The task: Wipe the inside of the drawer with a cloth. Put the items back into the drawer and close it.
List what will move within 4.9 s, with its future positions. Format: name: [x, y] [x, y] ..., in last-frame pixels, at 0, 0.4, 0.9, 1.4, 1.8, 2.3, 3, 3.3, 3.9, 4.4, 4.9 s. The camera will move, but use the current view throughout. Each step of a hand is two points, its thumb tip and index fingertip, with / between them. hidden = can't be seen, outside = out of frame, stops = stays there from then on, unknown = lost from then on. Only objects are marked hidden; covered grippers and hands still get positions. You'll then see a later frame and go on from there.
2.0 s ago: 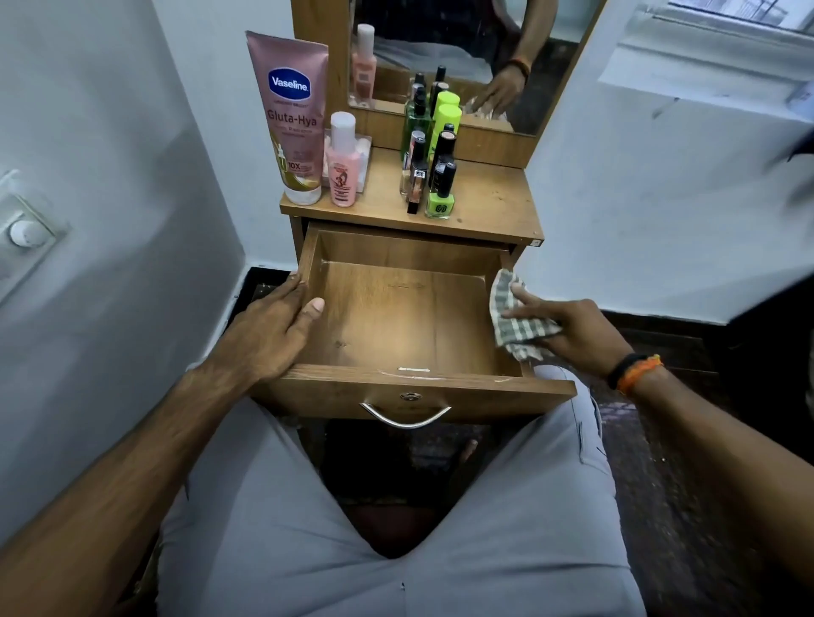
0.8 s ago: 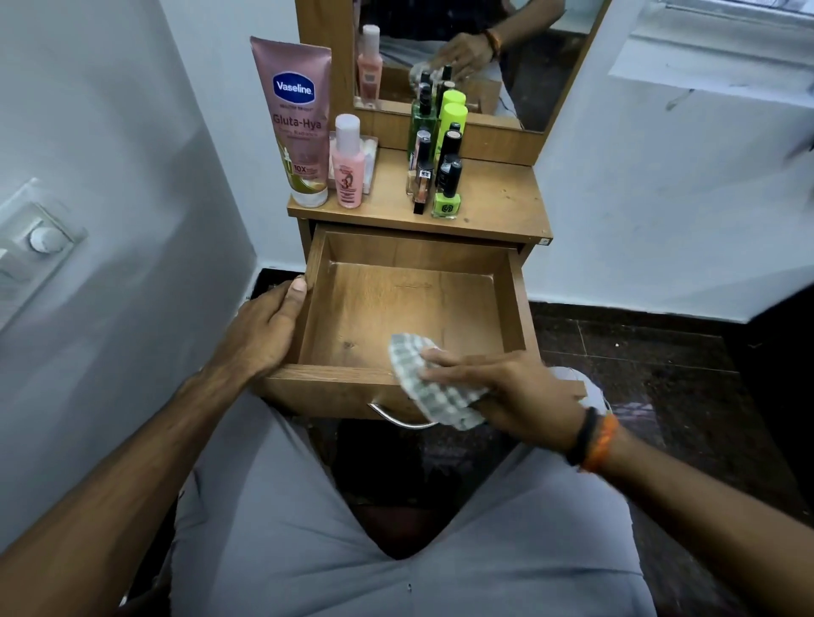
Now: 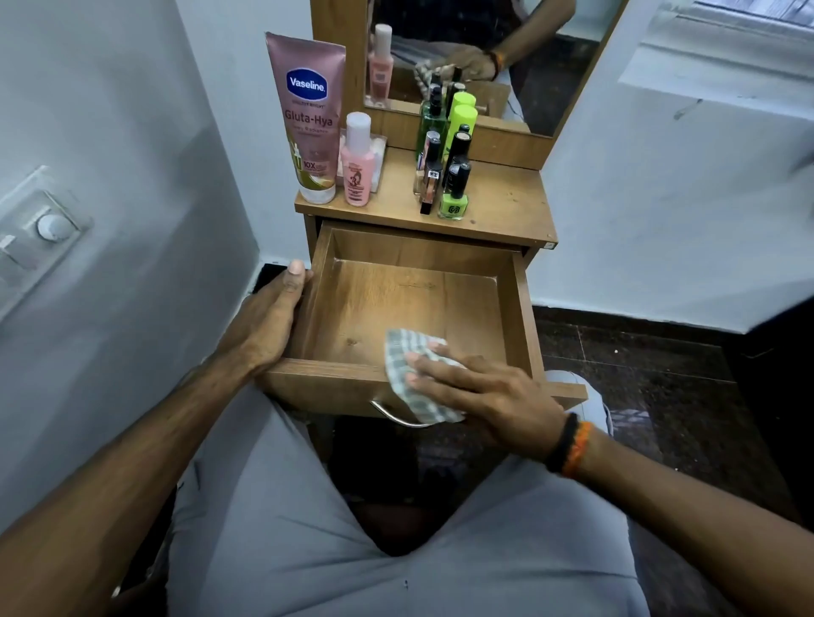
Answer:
green and white checked cloth: [417, 375] [493, 384] [326, 367] [543, 384] [582, 313] [510, 185] [503, 184] [498, 178] [517, 186] stops
lime green nail polish bottle: [454, 196] [454, 196] [454, 196] [454, 196] [454, 196] [454, 196] [454, 196] [454, 196] [455, 191] [457, 192] [472, 234]
left hand: [287, 254]/[321, 268] [281, 253]/[319, 269] [294, 255]/[326, 275] [315, 274]/[331, 282] [340, 281]/[335, 279] [424, 247]/[412, 231] [445, 243]/[435, 228] [437, 229]/[423, 207] [435, 203]/[420, 188] [437, 198]/[419, 188] [436, 192]/[427, 190]
right hand: [446, 395]/[414, 371] [520, 404]/[486, 373] [378, 389]/[322, 365] [590, 398]/[547, 373] [615, 336]/[588, 290] [515, 214]/[515, 172] [504, 190]/[501, 193] [514, 183]/[503, 170] [443, 196]/[473, 192] [446, 197]/[464, 198] [461, 245]/[476, 239]

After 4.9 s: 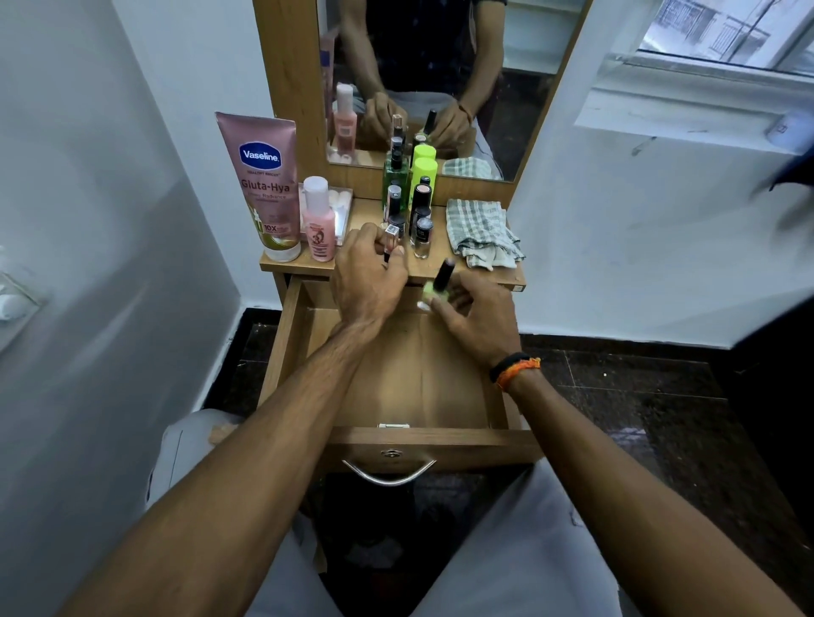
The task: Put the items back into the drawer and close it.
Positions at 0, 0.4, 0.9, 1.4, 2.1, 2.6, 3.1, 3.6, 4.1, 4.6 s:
lime green nail polish bottle: [438, 285] [435, 328] [440, 322] [451, 312] [460, 312] stops
slim brown lip gloss tube: [389, 240] [410, 307] [411, 321] [427, 318] [428, 313] [424, 311] [437, 310] stops
left hand: [399, 247]/[390, 244] [414, 320]/[410, 313] [417, 335]/[415, 328] [426, 332]/[427, 327] [426, 329]/[427, 323] [422, 326]/[424, 321] [433, 323]/[434, 317] [435, 320]/[435, 318] [417, 318]/[417, 312] [406, 254]/[392, 249]
right hand: [426, 298]/[442, 290] [433, 334]/[443, 325] [450, 320]/[452, 317] [449, 315]/[458, 309] [448, 363]/[447, 360] [445, 356]/[434, 327] [448, 359]/[447, 356] [445, 361]/[446, 361] [442, 343]/[434, 348] [428, 256]/[443, 242]

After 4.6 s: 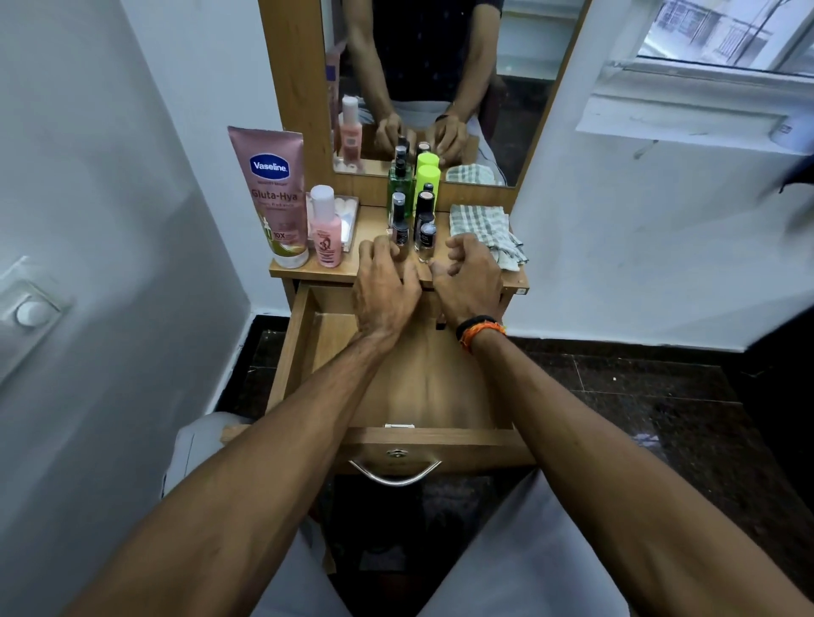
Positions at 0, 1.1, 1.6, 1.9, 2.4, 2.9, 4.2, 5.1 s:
small clear nail polish bottle with dark cap: [426, 242] [454, 284] [458, 338] [459, 335] [461, 331] [469, 326] stops
mauve brown nail polish bottle: [399, 240] [402, 239] [390, 279] [397, 310] [414, 324] [421, 327] [441, 323] [444, 323]
left hand: [410, 259]/[397, 254] [412, 244]/[390, 238] [403, 281]/[387, 276] [409, 316]/[397, 302] [423, 333]/[419, 319] [428, 338]/[427, 332] [445, 338]/[442, 332] [406, 252]/[395, 239]
right hand: [432, 261]/[446, 247] [442, 300]/[457, 291] [447, 348]/[458, 342] [459, 340]/[462, 336] [466, 331]/[474, 327] [447, 364]/[446, 364] [454, 365]/[453, 366] [435, 249]/[444, 236]

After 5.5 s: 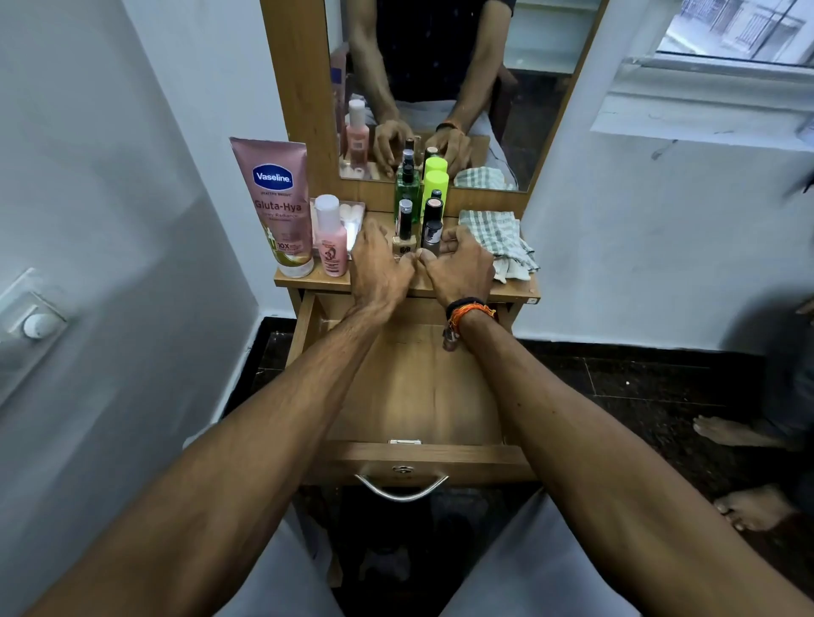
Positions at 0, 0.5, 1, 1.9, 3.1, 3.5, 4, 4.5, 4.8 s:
silver glitter nail polish bottle: [431, 238] [452, 243] [459, 349] [481, 353] [481, 353] [481, 353] [481, 353] [481, 353] hidden
beige nail polish bottle: [404, 233] [407, 233] [407, 264] [421, 335] [451, 349] stops
left hand: [414, 252]/[386, 234] [413, 251]/[397, 236] [411, 282]/[398, 266] [420, 350]/[418, 332] [447, 367]/[448, 347] [452, 368]/[450, 351] [447, 369]/[449, 359] [436, 364]/[442, 353] [420, 313]/[411, 318]
right hand: [419, 249]/[441, 238] [434, 251]/[453, 247] [449, 364]/[456, 358] [435, 399]/[433, 378] [449, 394]/[458, 393] [453, 395]/[462, 393] [453, 393]/[460, 391] [453, 397]/[462, 401] [439, 325]/[444, 342]

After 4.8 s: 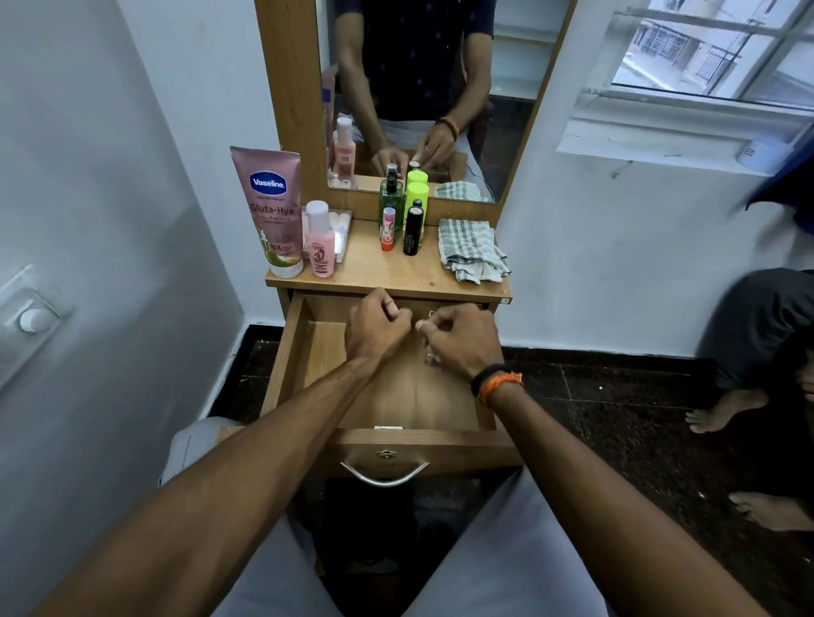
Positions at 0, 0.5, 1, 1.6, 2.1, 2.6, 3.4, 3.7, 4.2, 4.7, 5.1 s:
black lipstick tube with pink top: [412, 230] [412, 230] [413, 227] [429, 232] [442, 278] [445, 331] [453, 364] [453, 367] [461, 367] stops
pink and red lip balm tube: [388, 229] [388, 229] [387, 229] [389, 227] [384, 224] [402, 262] [418, 354] [418, 361] [419, 361] [428, 362] [434, 362]
left hand: [403, 311]/[394, 315] [392, 253]/[373, 239] [401, 239]/[372, 231] [400, 233]/[375, 230] [389, 239]/[373, 234] [407, 271]/[398, 260] [416, 368]/[415, 356] [419, 375]/[419, 364] [419, 377]/[419, 366] [425, 378]/[427, 373] [431, 380]/[431, 374]
right hand: [420, 321]/[425, 337] [412, 250]/[420, 242] [402, 237]/[425, 236] [413, 239]/[429, 240] [427, 285]/[444, 282] [431, 344]/[450, 336] [449, 371]/[458, 358] [446, 375]/[468, 351] [423, 414]/[426, 407] [424, 413]/[431, 386] [422, 410]/[435, 389]

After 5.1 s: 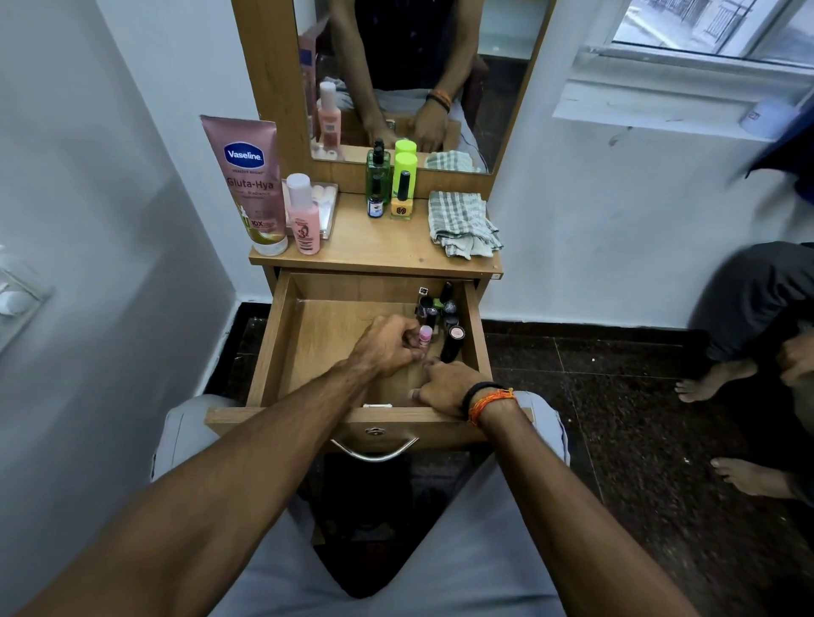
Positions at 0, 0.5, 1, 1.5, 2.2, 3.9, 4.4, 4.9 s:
orange-yellow nail polish bottle: [402, 200] [402, 200] [402, 200] [402, 200] [402, 200] hidden hidden [407, 346]
left hand: [421, 356]/[421, 351] [426, 354]/[424, 348] [428, 355]/[429, 348] [422, 355]/[424, 349] [387, 246]/[385, 248] unknown
right hand: [411, 387]/[425, 365] [418, 384]/[428, 373] [423, 379]/[429, 376] [422, 378]/[428, 382] [415, 241]/[414, 241] unknown

